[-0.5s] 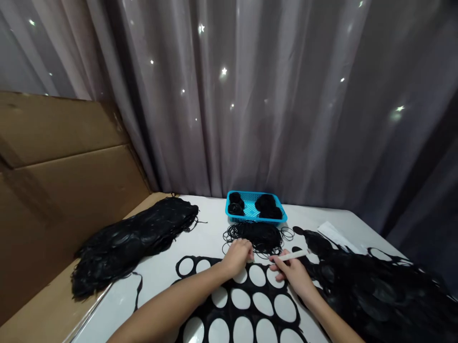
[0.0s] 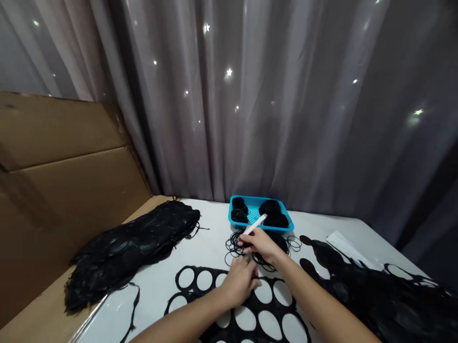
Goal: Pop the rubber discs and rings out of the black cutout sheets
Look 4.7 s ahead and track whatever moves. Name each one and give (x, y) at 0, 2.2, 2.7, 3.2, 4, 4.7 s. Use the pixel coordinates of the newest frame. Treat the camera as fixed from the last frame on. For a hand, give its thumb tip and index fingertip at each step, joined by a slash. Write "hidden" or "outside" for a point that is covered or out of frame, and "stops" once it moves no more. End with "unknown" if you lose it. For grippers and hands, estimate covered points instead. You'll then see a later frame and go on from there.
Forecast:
white pen-shaped craft knife: (253, 226) hidden hidden outside outside outside
black rubber sheet with round holes: (240, 307) (240, 316) (240, 314) (240, 322) stops
left hand: (262, 283)/(257, 276) outside outside outside unknown

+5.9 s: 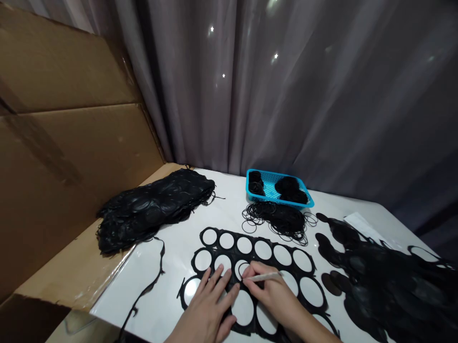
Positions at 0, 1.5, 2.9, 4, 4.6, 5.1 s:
white pen-shaped craft knife: (263, 277) (254, 272) (238, 253) (223, 236) (219, 250) (226, 241)
left hand: (226, 312)/(241, 286) (235, 286)/(242, 257) (220, 281)/(224, 255) (210, 281)/(211, 256) (208, 279)/(211, 256) (195, 294)/(200, 276)
right hand: (245, 279)/(248, 288) (248, 259)/(241, 257) (227, 252)/(224, 256) (210, 243)/(214, 247) (218, 236)/(212, 239) (212, 245)/(215, 253)

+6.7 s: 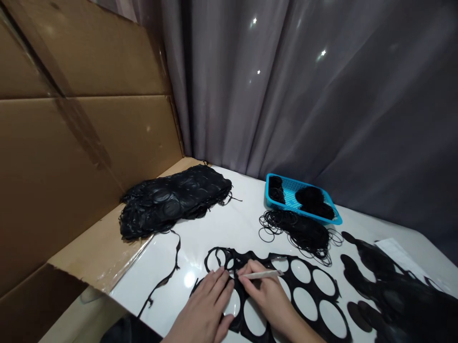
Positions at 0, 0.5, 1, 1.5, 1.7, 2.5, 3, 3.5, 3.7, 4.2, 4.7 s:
white pen-shaped craft knife: (259, 274) (258, 277) (278, 233) (258, 309) (259, 313) outside (267, 245) (229, 298) (227, 300) (232, 277) (321, 225)
black rubber sheet with round holes: (270, 293) (271, 292) (269, 284) (269, 283) (270, 284) (270, 282) (269, 280) (271, 284) (271, 284) (270, 285) (268, 282)
thin black rubber ring: hidden hidden hidden (232, 301) (233, 304) (231, 305) (247, 244) hidden hidden hidden hidden
thin black rubber ring: hidden hidden hidden hidden hidden hidden hidden (208, 296) (207, 296) (214, 265) (300, 227)
left hand: (226, 308)/(237, 282) (221, 308)/(237, 283) (222, 307)/(236, 284) outside/(230, 327) outside/(231, 328) outside/(231, 329) outside/(227, 332) (192, 340)/(204, 316) (192, 341)/(204, 317) (191, 336)/(204, 319) (195, 321)/(201, 318)
right hand: (243, 273)/(242, 282) (241, 275)/(241, 284) (268, 229)/(264, 233) (241, 306)/(238, 317) (239, 314)/(236, 322) (236, 331)/(228, 334) (249, 244)/(255, 255) (211, 306)/(211, 315) (211, 306)/(211, 316) (223, 269)/(219, 275) (304, 219)/(305, 224)

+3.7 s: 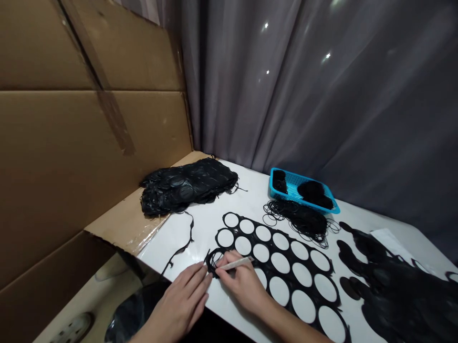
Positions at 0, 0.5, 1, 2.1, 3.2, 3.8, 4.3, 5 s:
white pen-shaped craft knife: (234, 264) (239, 246) (318, 209) (355, 262) (393, 249) (369, 303) (367, 310) (403, 317)
black rubber sheet with round holes: (271, 259) (271, 260) (269, 257) (270, 249) stops
thin black rubber ring: (217, 260) (223, 237) (299, 211) hidden hidden hidden hidden hidden
thin black rubber ring: hidden hidden hidden hidden hidden (331, 274) (331, 273) (355, 291)
left hand: (204, 293)/(214, 277) (204, 288)/(214, 278) (208, 276)/(213, 275) (307, 282)/(325, 268) (313, 293)/(326, 273) (311, 310)/(327, 288) (310, 311)/(327, 292) (304, 330)/(329, 320)
right hand: (221, 268)/(221, 274) (231, 240)/(227, 244) (303, 203)/(304, 209) (330, 250)/(333, 259) (365, 239)/(363, 246) (337, 284)/(336, 294) (337, 288)/(338, 299) (363, 291)/(367, 305)

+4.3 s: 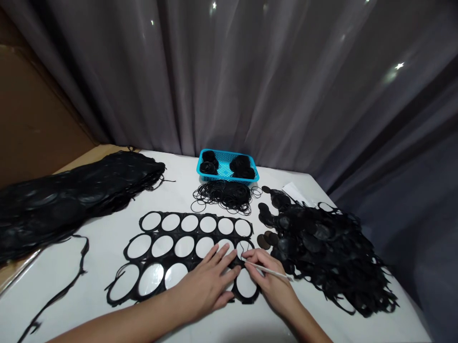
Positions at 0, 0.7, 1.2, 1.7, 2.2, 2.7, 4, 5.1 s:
white pen-shaped craft knife: (268, 271) (287, 266) (278, 310) (260, 335) (284, 264) (270, 271) (265, 267) (258, 266)
thin black rubber ring: (245, 250) (260, 259) (247, 283) (248, 279) (245, 263) (226, 275) (228, 264) (226, 260)
left hand: (230, 294)/(242, 269) (222, 319)/(241, 297) (229, 327)/(243, 300) (232, 326)/(242, 300) (230, 284)/(233, 264) (232, 272)/(232, 245) (226, 262)/(228, 238) (222, 248)/(225, 233)
right hand: (248, 263)/(249, 272) (264, 257)/(268, 267) (252, 297)/(252, 307) (255, 296)/(245, 288) (256, 258)/(262, 267) (242, 267)/(246, 273) (244, 264)/(244, 264) (242, 261)/(243, 259)

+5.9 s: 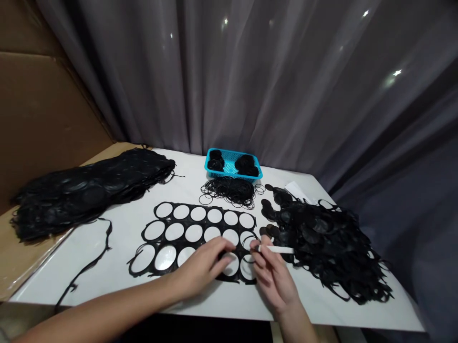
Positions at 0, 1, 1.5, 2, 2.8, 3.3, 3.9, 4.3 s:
white pen-shaped craft knife: (275, 249) (243, 292) (253, 239) (247, 250) (250, 219) (242, 230) (265, 196) (252, 204)
thin black rubber ring: hidden hidden hidden hidden (233, 219) (232, 219) (247, 203) (238, 212)
left hand: (233, 261)/(238, 254) (211, 303)/(227, 282) (224, 281)/(230, 249) (223, 282)/(229, 253) (229, 257)/(230, 230) (229, 257)/(231, 230) (223, 257)/(228, 230) (210, 250)/(216, 228)
right hand: (258, 248)/(261, 252) (242, 263)/(233, 262) (236, 239)/(236, 245) (233, 248)/(230, 253) (234, 220)/(235, 225) (232, 228)/(230, 231) (249, 196)/(254, 202) (244, 208)/(247, 208)

